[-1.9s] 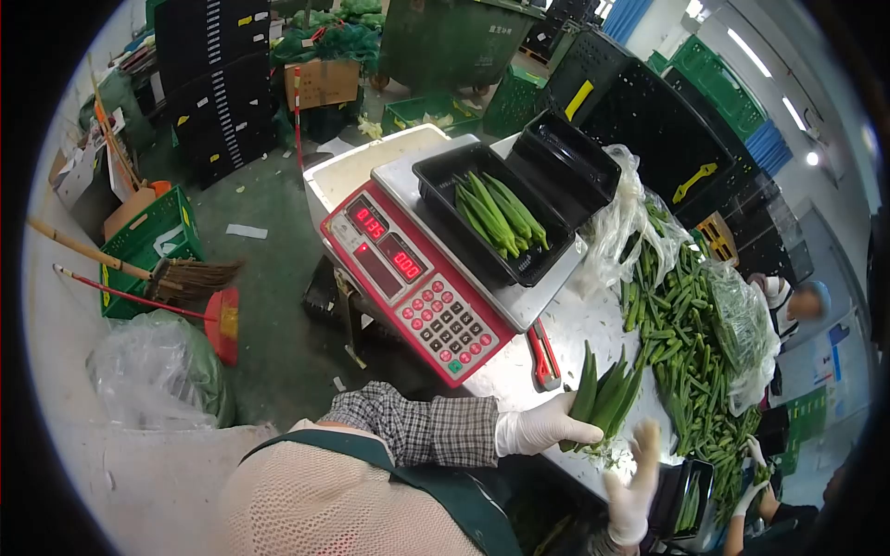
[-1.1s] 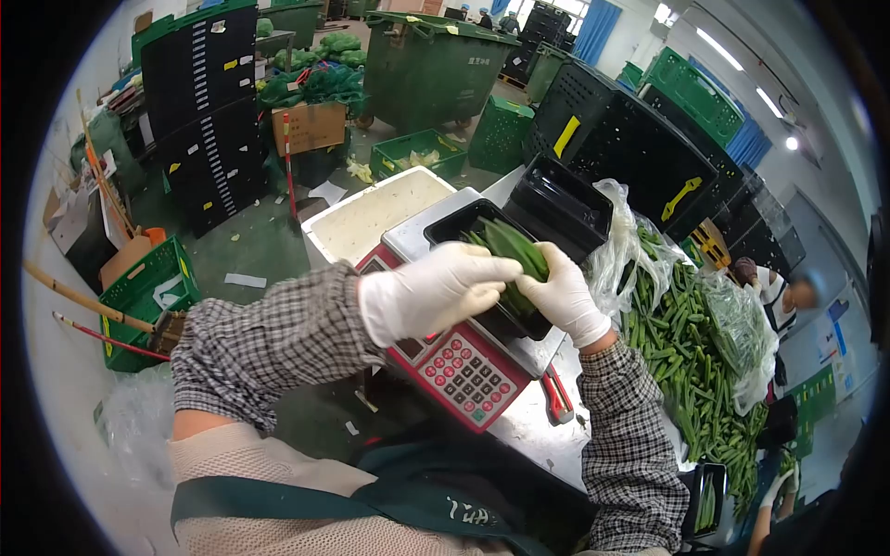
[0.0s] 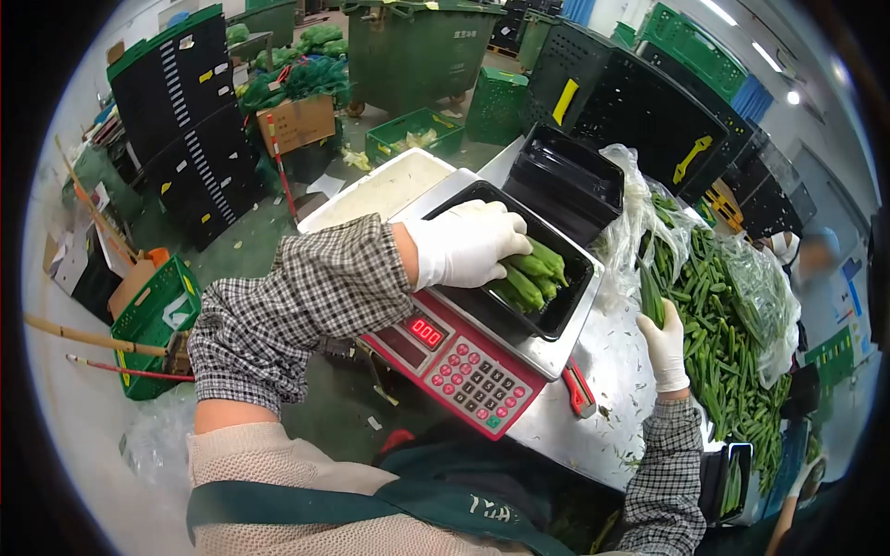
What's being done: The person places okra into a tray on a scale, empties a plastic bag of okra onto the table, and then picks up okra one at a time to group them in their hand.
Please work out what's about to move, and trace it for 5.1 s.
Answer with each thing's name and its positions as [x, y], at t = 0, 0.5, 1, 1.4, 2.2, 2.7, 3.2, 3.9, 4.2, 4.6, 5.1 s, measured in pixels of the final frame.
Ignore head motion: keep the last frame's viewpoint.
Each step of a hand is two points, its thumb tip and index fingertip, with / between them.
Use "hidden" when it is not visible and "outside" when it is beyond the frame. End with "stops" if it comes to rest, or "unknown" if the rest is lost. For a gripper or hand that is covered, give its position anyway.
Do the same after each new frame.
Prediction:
bunch of okra pods: [531, 271] [520, 263] [520, 263] [520, 263] [520, 263] [520, 263] [520, 263] [571, 298] [755, 437] [755, 484] [787, 459]
black plastic tray with okra: [509, 264] [509, 264] [509, 264] [509, 264] [509, 264] [509, 264] [509, 264] [564, 294] [756, 437] [752, 483] [787, 460]
empty black plastic tray: [569, 170] [569, 170] [569, 170] [569, 170] [569, 170] [569, 170] [569, 170] [569, 170] [577, 179] [569, 174] [618, 192]
okra pod: [651, 296] [651, 225] [680, 314] hidden hidden hidden hidden hidden hidden hidden hidden
okra pod: hidden hidden hidden hidden [567, 226] [644, 537] hidden hidden hidden hidden hidden
left hand: [499, 273]/[522, 249] [564, 238]/[585, 219] [497, 217]/[507, 200] [498, 228]/[515, 214] [484, 254]/[506, 237] [445, 150]/[449, 137] [448, 162]/[456, 153] [584, 207]/[591, 194] [570, 206]/[582, 183] [561, 184]/[566, 175] [601, 173]/[610, 161]
right hand: [640, 318]/[647, 302] [627, 270]/[631, 232] [663, 331]/[667, 327] [662, 334]/[680, 321] [587, 255]/[589, 248] [664, 544]/[668, 538] [593, 332]/[585, 350] [613, 310]/[601, 309] [741, 472]/[735, 477] [745, 515]/[740, 517] [725, 495]/[730, 491]

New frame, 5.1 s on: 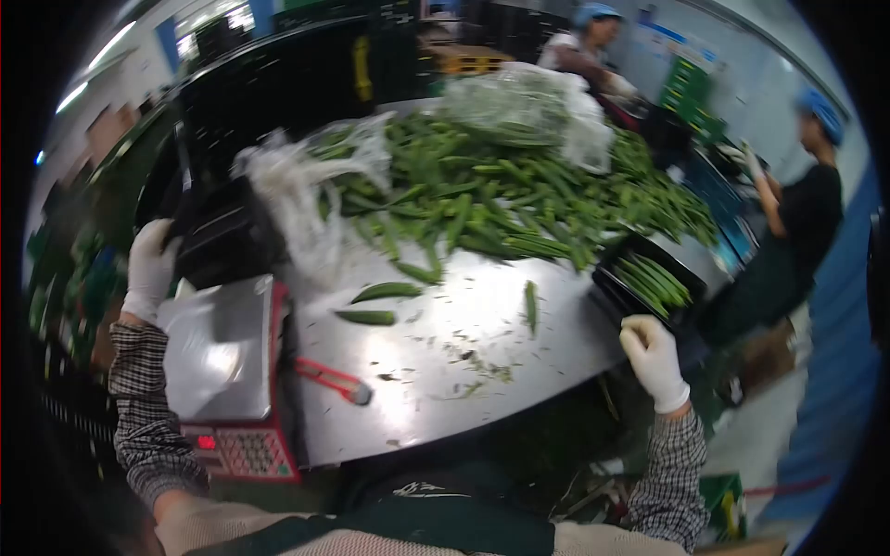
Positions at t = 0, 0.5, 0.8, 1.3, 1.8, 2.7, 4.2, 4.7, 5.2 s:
empty black plastic tray: [211, 222] [205, 348] [200, 353] stops
clear plastic bag: [313, 188] [313, 188] [318, 191] [328, 186] [408, 193] [418, 181] hidden hidden hidden
heap of okra pods: hidden [342, 161] [342, 161] [342, 161] [374, 172] [384, 171] [409, 232] stops
left hand: [174, 241]/[172, 225] [224, 388]/[208, 336] [287, 174]/[269, 148] [289, 158]/[273, 151] [484, 265]/[495, 244] [471, 333]/[475, 324] unknown
right hand: [625, 333]/[628, 321] [626, 299]/[635, 286] [613, 307]/[625, 290] [613, 309]/[623, 295] [479, 149]/[482, 140] [452, 73]/[445, 74] unknown

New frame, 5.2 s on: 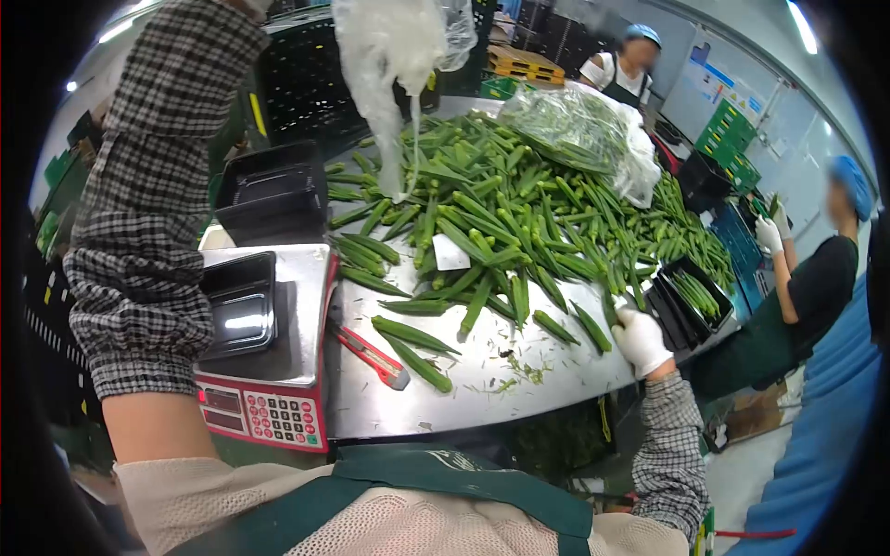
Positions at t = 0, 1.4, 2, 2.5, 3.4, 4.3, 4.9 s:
clear plastic bag: hidden [409, 103] [116, 266] hidden hidden hidden hidden
heap of okra pods: [466, 222] [466, 222] [466, 222] [466, 222] [462, 223] [529, 264] [516, 261]

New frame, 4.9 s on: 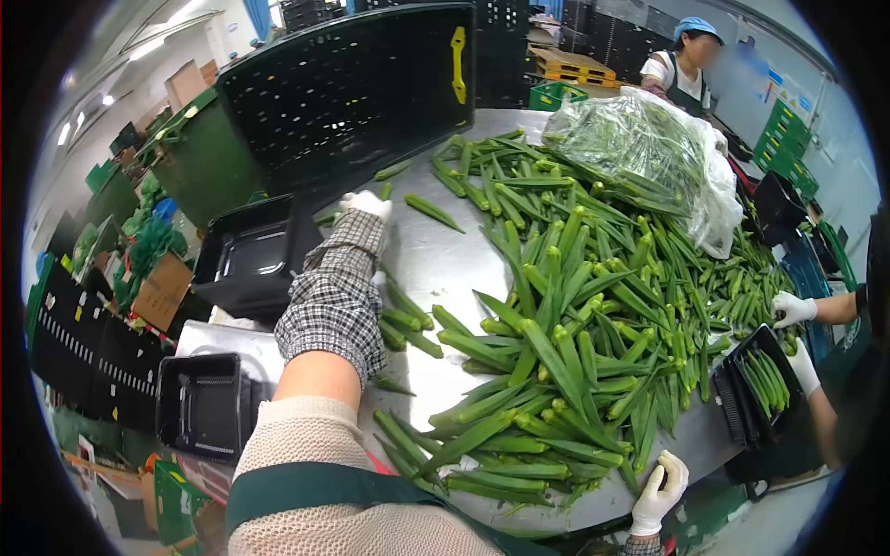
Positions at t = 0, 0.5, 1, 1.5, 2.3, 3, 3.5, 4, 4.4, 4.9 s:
heap of okra pods: [563, 347] [563, 347] [563, 347] [563, 347] [546, 355] [543, 339] stops
okra pod: hidden hidden [511, 532] [511, 532] [511, 532] [500, 533] [436, 512] [413, 494] [392, 499] [394, 502]
left hand: [388, 202]/[364, 199] [414, 222]/[382, 221] [370, 236]/[363, 232] [379, 266]/[375, 256] [408, 304]/[402, 291] outside/[428, 542] [419, 526]/[431, 512] [395, 505]/[416, 492] [402, 520]/[413, 511] [403, 520]/[417, 512]
right hand: [662, 469]/[663, 462] [661, 469]/[660, 464] [661, 470]/[660, 467] [663, 469]/[661, 465] [662, 470]/[664, 465] [531, 548]/[533, 538] [497, 536]/[491, 522] [504, 480]/[499, 467] [514, 491]/[521, 481] [507, 540]/[509, 527]

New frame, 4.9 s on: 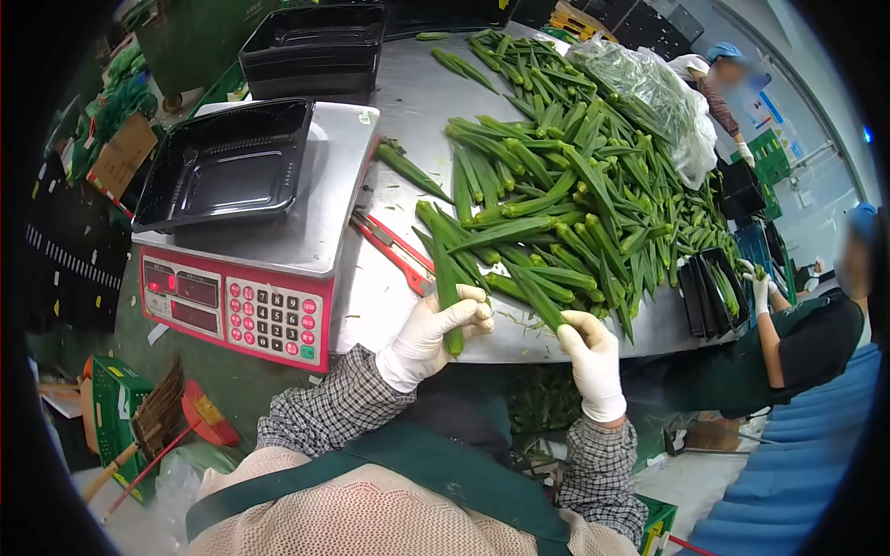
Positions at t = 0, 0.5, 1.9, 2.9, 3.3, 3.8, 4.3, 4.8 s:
okra pod: hidden hidden [543, 262] [553, 281] [549, 286] hidden hidden hidden
okra pod: hidden hidden hidden hidden hidden [561, 275] [583, 291] [605, 368]
left hand: [467, 303]/[479, 296] [470, 303]/[481, 296] [474, 313]/[489, 298] [477, 315]/[493, 298] stops
right hand: [564, 333]/[561, 322] [581, 284]/[582, 267] [532, 318]/[542, 301] [542, 324]/[555, 313] [546, 333]/[555, 322] [586, 292]/[589, 269] [591, 318]/[564, 301] [615, 380]/[603, 365]

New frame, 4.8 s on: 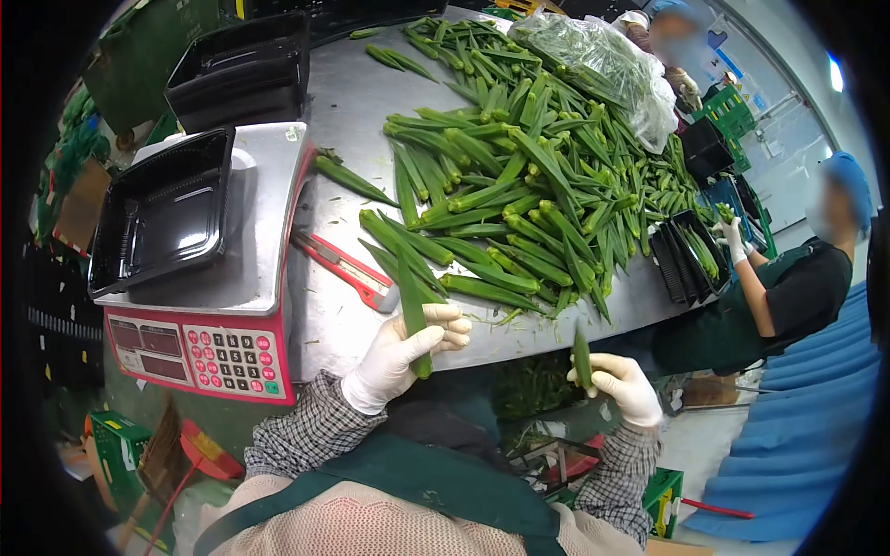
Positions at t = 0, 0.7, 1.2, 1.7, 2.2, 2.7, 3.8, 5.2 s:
okra pod: [413, 314] [415, 314] [417, 315] [417, 317] [414, 314] [455, 313] [454, 308] [446, 320]
okra pod: hidden [532, 272] [538, 264] [625, 369] hidden hidden hidden hidden
okra pod: hidden hidden hidden [551, 278] [568, 281] [525, 310] [476, 303] [474, 314]
okra pod: hidden hidden hidden [485, 268] [485, 268] [485, 268] [497, 277] [462, 337]
left hand: [437, 330]/[453, 309] [439, 330]/[457, 311] [440, 333]/[456, 313] [440, 333]/[459, 315] [436, 329]/[454, 311] [477, 323]/[495, 301] [476, 321]/[488, 300] [466, 331]/[485, 302]
right hand: [593, 368]/[579, 353] [535, 301]/[550, 277] [549, 297]/[560, 275] [637, 384]/[646, 365] [565, 305]/[558, 298] [527, 336]/[513, 323] [532, 321]/[535, 306] [594, 298]/[597, 285]

